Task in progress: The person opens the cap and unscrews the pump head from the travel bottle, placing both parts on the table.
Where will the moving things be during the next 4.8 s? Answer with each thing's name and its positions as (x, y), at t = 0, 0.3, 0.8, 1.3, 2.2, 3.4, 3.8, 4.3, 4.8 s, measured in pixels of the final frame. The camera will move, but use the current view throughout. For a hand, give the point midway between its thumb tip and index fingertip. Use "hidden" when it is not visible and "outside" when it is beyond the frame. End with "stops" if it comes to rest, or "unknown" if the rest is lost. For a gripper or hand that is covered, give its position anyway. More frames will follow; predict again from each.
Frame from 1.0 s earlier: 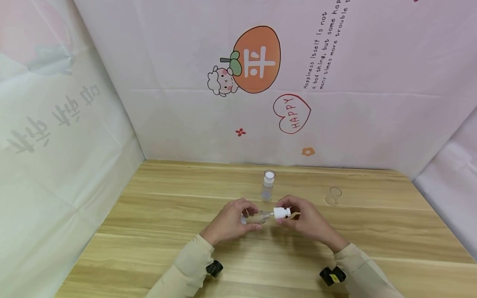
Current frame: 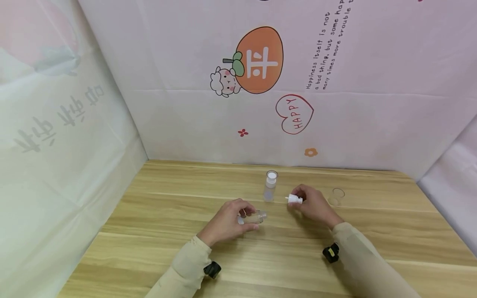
clear travel bottle: (253, 219) (251, 218) (252, 217) (250, 216) (233, 198) (192, 184) (188, 184) stops
left hand: (262, 220) (261, 220) (260, 219) (259, 218) (242, 200) (197, 181) (192, 181) stops
right hand: (295, 200) (297, 200) (298, 198) (297, 197) (296, 197) (294, 209) stops

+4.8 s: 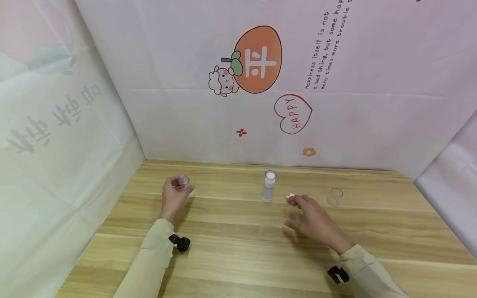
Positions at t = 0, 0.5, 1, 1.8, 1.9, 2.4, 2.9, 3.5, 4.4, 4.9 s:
left hand: (190, 182) (191, 176) (202, 173) (231, 179) (234, 180) (249, 186) (259, 191) (267, 190) (275, 188) (275, 189)
right hand: (291, 212) (291, 212) (292, 213) (291, 215) (291, 215) (290, 215) (290, 217) (289, 220) (294, 221) (294, 222)

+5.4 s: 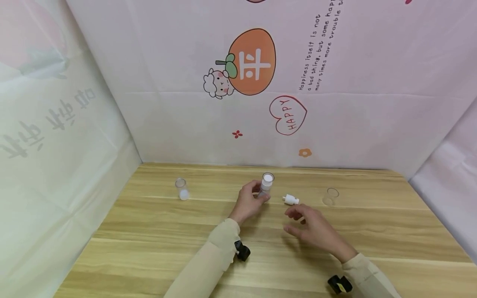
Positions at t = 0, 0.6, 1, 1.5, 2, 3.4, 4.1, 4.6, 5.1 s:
clear travel bottle: (265, 192) (258, 197) (256, 200) (255, 205) (255, 209) stops
white pump head: (267, 182) (268, 191) (270, 195) (271, 202) (270, 208) stops
clear plastic cap: (268, 179) (271, 188) (275, 194) (276, 202) (277, 208) stops
left hand: (272, 189) (270, 196) (268, 200) (267, 205) (264, 210) stops
right hand: (289, 221) (287, 215) (284, 213) (281, 210) (276, 211) stops

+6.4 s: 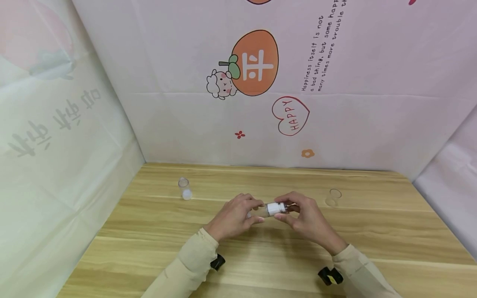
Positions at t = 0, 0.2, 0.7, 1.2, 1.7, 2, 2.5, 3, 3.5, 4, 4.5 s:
clear plastic cap: (282, 207) (284, 206) (289, 206) (296, 203) (308, 199) (313, 197) (313, 197) (311, 197) (309, 198) stops
right hand: (280, 209) (281, 209) (288, 207) (296, 203) (306, 199) (311, 197) (313, 196) (312, 197) stops

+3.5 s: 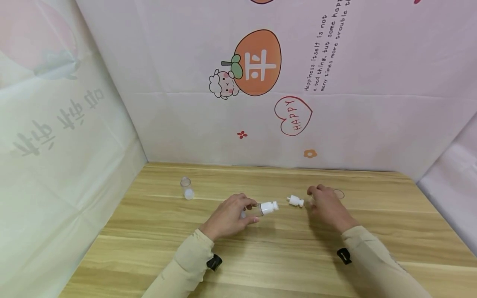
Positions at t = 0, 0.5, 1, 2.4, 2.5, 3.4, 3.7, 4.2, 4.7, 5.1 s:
right hand: (314, 202) (315, 202) (314, 201) (303, 198) (301, 200) (283, 207) (279, 210) stops

